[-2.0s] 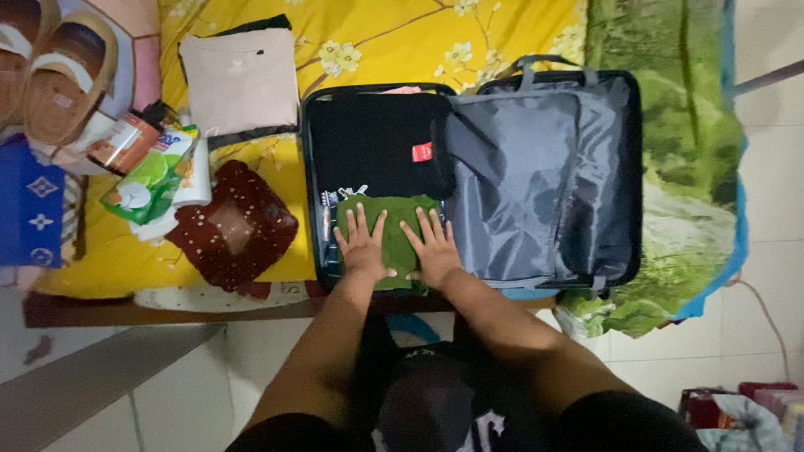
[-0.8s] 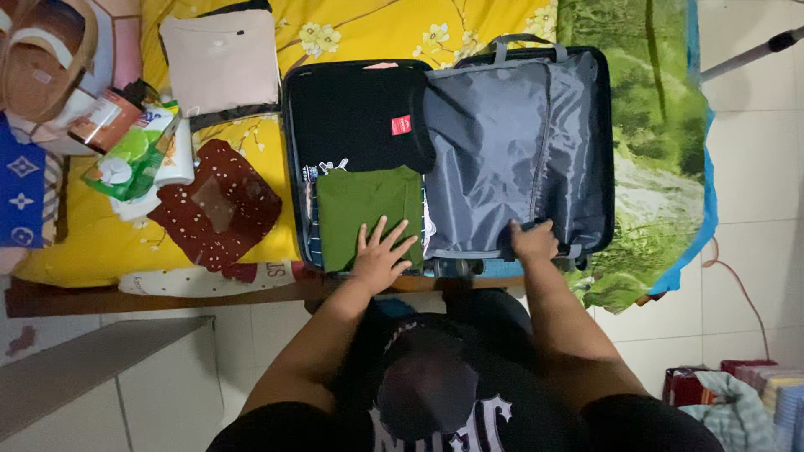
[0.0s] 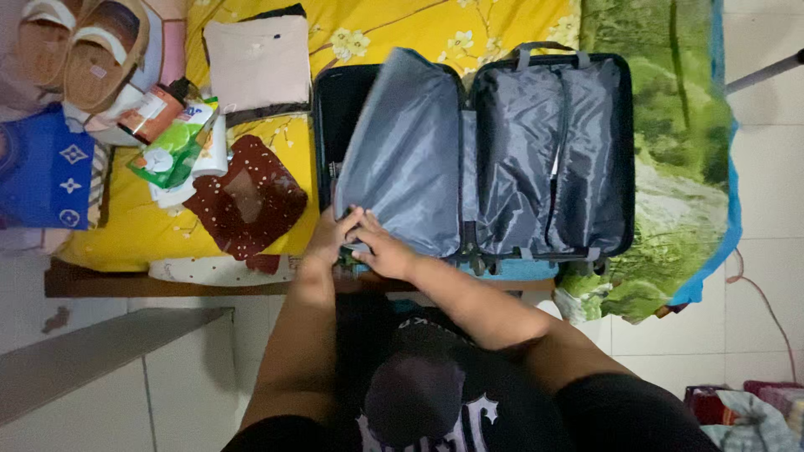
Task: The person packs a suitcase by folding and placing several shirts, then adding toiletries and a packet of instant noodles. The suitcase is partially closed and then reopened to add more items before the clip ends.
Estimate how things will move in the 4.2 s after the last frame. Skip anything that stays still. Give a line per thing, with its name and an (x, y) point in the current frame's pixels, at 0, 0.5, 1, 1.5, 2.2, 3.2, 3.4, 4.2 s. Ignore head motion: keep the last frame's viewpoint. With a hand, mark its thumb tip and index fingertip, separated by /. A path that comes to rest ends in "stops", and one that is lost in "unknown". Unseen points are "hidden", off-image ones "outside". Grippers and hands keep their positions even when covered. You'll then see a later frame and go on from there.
grey suitcase divider flap: (400, 157) (379, 159) (382, 155) (378, 163) (382, 166) (495, 194) (488, 188) (521, 162)
left hand: (356, 208)/(357, 208) (333, 217)/(320, 225) (355, 259)/(328, 242) (344, 263)/(325, 253) (343, 263)/(329, 254) (411, 247)/(410, 209) (410, 247)/(409, 209) (417, 246)/(412, 211)
right hand: (354, 258)/(350, 245) (376, 251)/(369, 212) (377, 248)/(372, 209) (385, 264)/(371, 224) (383, 265)/(373, 224) (565, 208)/(584, 198) (523, 195)/(524, 163) (587, 126)/(611, 123)

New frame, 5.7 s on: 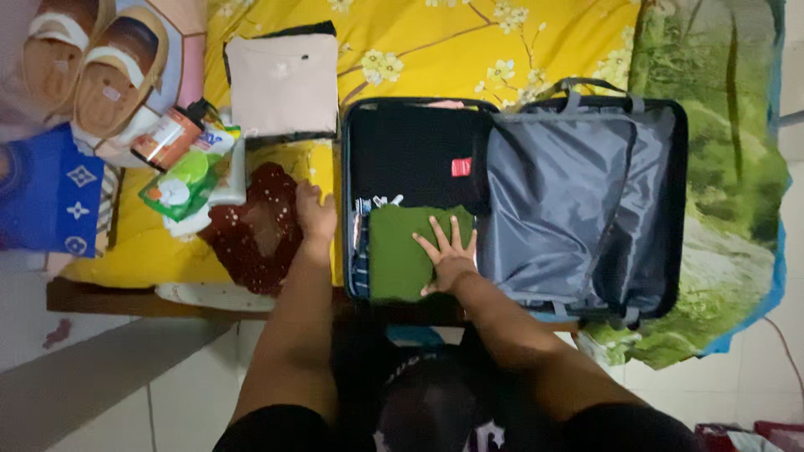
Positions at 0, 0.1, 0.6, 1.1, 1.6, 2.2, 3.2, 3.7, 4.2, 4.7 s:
pale pink folded shirt: (283, 85) (283, 85) (276, 88) (270, 70) (260, 14) (433, 158) (564, 254) (559, 249) (568, 260) (568, 295)
left hand: (329, 194)/(309, 177) (316, 174)/(304, 170) (278, 113)/(289, 119) (260, 96)/(271, 94) (244, 46)/(268, 29) (360, 211)/(392, 159) (521, 267)/(508, 239) (523, 280)/(490, 247) (544, 273)/(530, 265) (531, 269)/(536, 269)
right hand: (425, 298)/(414, 235) (422, 296)/(412, 235) (420, 297)/(410, 240) (420, 293)/(410, 238) (424, 295)/(413, 235) (444, 235)/(435, 223) (615, 284)/(645, 257) (593, 278)/(629, 266) (571, 292)/(589, 284) (627, 323)/(573, 294)

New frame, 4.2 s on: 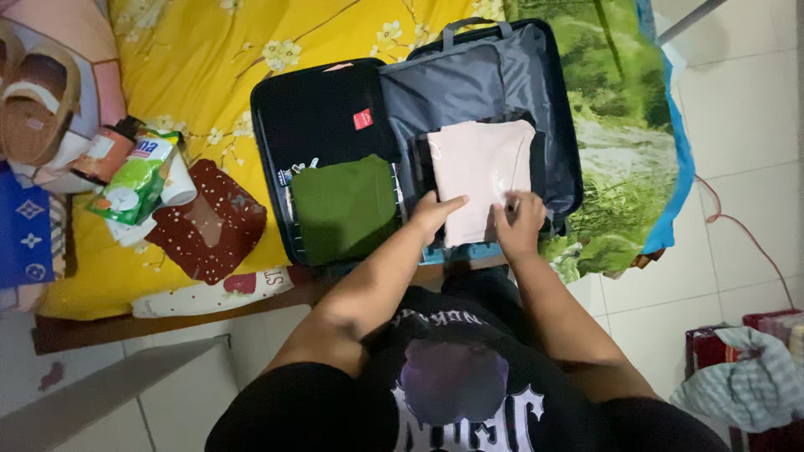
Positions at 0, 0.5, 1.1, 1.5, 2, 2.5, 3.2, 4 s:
pale pink folded shirt: (481, 180) (480, 205) (405, 228) (348, 211) (343, 203) (337, 207) (408, 190) (416, 188)
left hand: (464, 198)/(457, 198) (446, 193)/(457, 196) (376, 228)/(380, 224) (312, 220)/(314, 218) (312, 233)/(303, 222) (307, 217)/(318, 201) (292, 200)/(335, 183) (354, 242)/(338, 208)
right hand: (494, 210)/(508, 198) (536, 215)/(488, 206) (420, 234)/(422, 198) (372, 216)/(380, 193) (373, 204)/(377, 183) (339, 217)/(328, 196) (498, 163)/(509, 135) (513, 176)/(508, 166)

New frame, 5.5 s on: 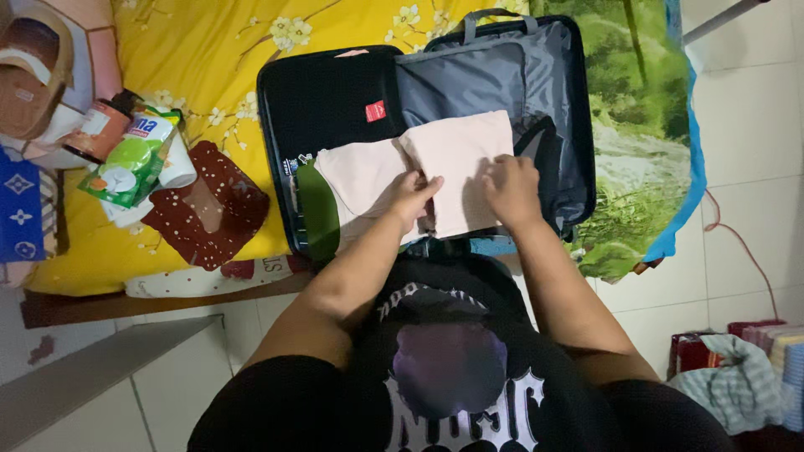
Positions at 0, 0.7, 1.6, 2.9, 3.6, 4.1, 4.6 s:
pale pink folded shirt: (421, 180) (421, 183) (370, 194) (367, 240) (359, 201) (345, 128) (332, 96)
left hand: (441, 181)/(435, 175) (429, 195)/(415, 179) (324, 214)/(344, 212) (331, 207)/(361, 202) (331, 226)/(316, 214) (313, 165)/(310, 150) (303, 139)/(293, 127)
right hand: (486, 178)/(496, 157) (496, 186)/(514, 172) (412, 202)/(418, 187) (388, 241)/(383, 212) (389, 210)/(396, 186) (387, 144)/(390, 111) (372, 115)/(376, 91)

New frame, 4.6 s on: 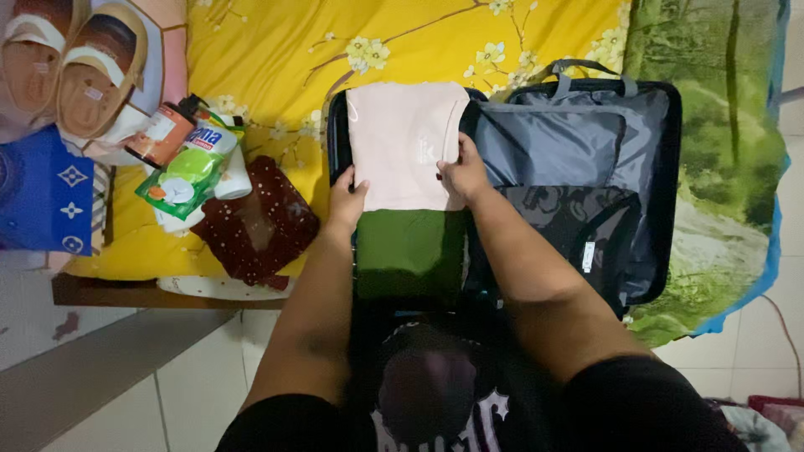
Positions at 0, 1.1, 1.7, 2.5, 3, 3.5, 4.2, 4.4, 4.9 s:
pale pink folded shirt: (404, 146) (419, 156) stops
dark grey patterned shirt: (568, 241) (557, 235) (547, 234) (528, 265) (425, 237) (414, 240) (422, 249) stops
white folded shirt stacked on a black one: hidden hidden hidden (635, 314) (635, 314) (635, 314) (635, 314) (598, 301) (596, 290)
left hand: (366, 182)/(356, 167) (363, 208)/(358, 198) (509, 270)/(497, 263) (488, 295)/(490, 265) (388, 281)/(381, 263) (377, 281)/(369, 265) (454, 306)/(439, 248) (462, 310)/(453, 244) (460, 301)/(451, 237)
right hand: (440, 166)/(447, 140) (600, 252)/(640, 244) (583, 288)/(628, 274) (581, 280)/(561, 269) (465, 269)/(471, 243) (451, 263)/(458, 247) (575, 277)/(591, 268) (598, 299)/(633, 298) (583, 300)/(629, 308)

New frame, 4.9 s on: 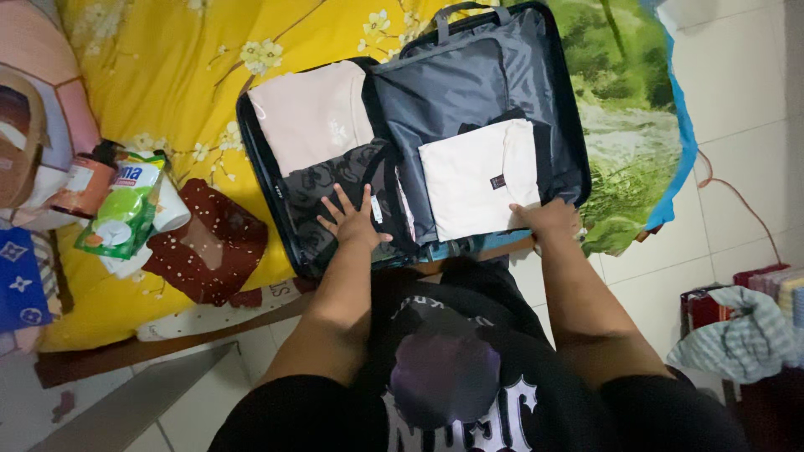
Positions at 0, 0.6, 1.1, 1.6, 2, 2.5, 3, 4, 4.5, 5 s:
grey suitcase divider flap: (442, 94) (442, 94) (442, 94) (442, 94) (442, 94) (459, 136) (460, 149) (386, 151) (344, 166) (319, 154)
white folded shirt stacked on a black one: (481, 178) (480, 178) (481, 170) (635, 50) (700, 88) (641, 119) stops
left hand: (392, 242)/(367, 184) (391, 242)/(366, 182) (388, 245)/(367, 195) (390, 245)/(371, 198) (394, 245)/(372, 199) (392, 248)/(367, 204) (395, 250)/(393, 234) (399, 245)/(406, 216) (312, 235)/(299, 221) (282, 92)/(260, 87)
right hand: (511, 210)/(557, 206) (521, 218)/(531, 192) (516, 207)/(521, 185) (673, 110)/(670, 94) (692, 115)/(679, 108) (514, 182)/(527, 171) (503, 195)/(498, 170) (409, 231)/(410, 199) (311, 287)/(304, 245) (289, 269)/(270, 233)

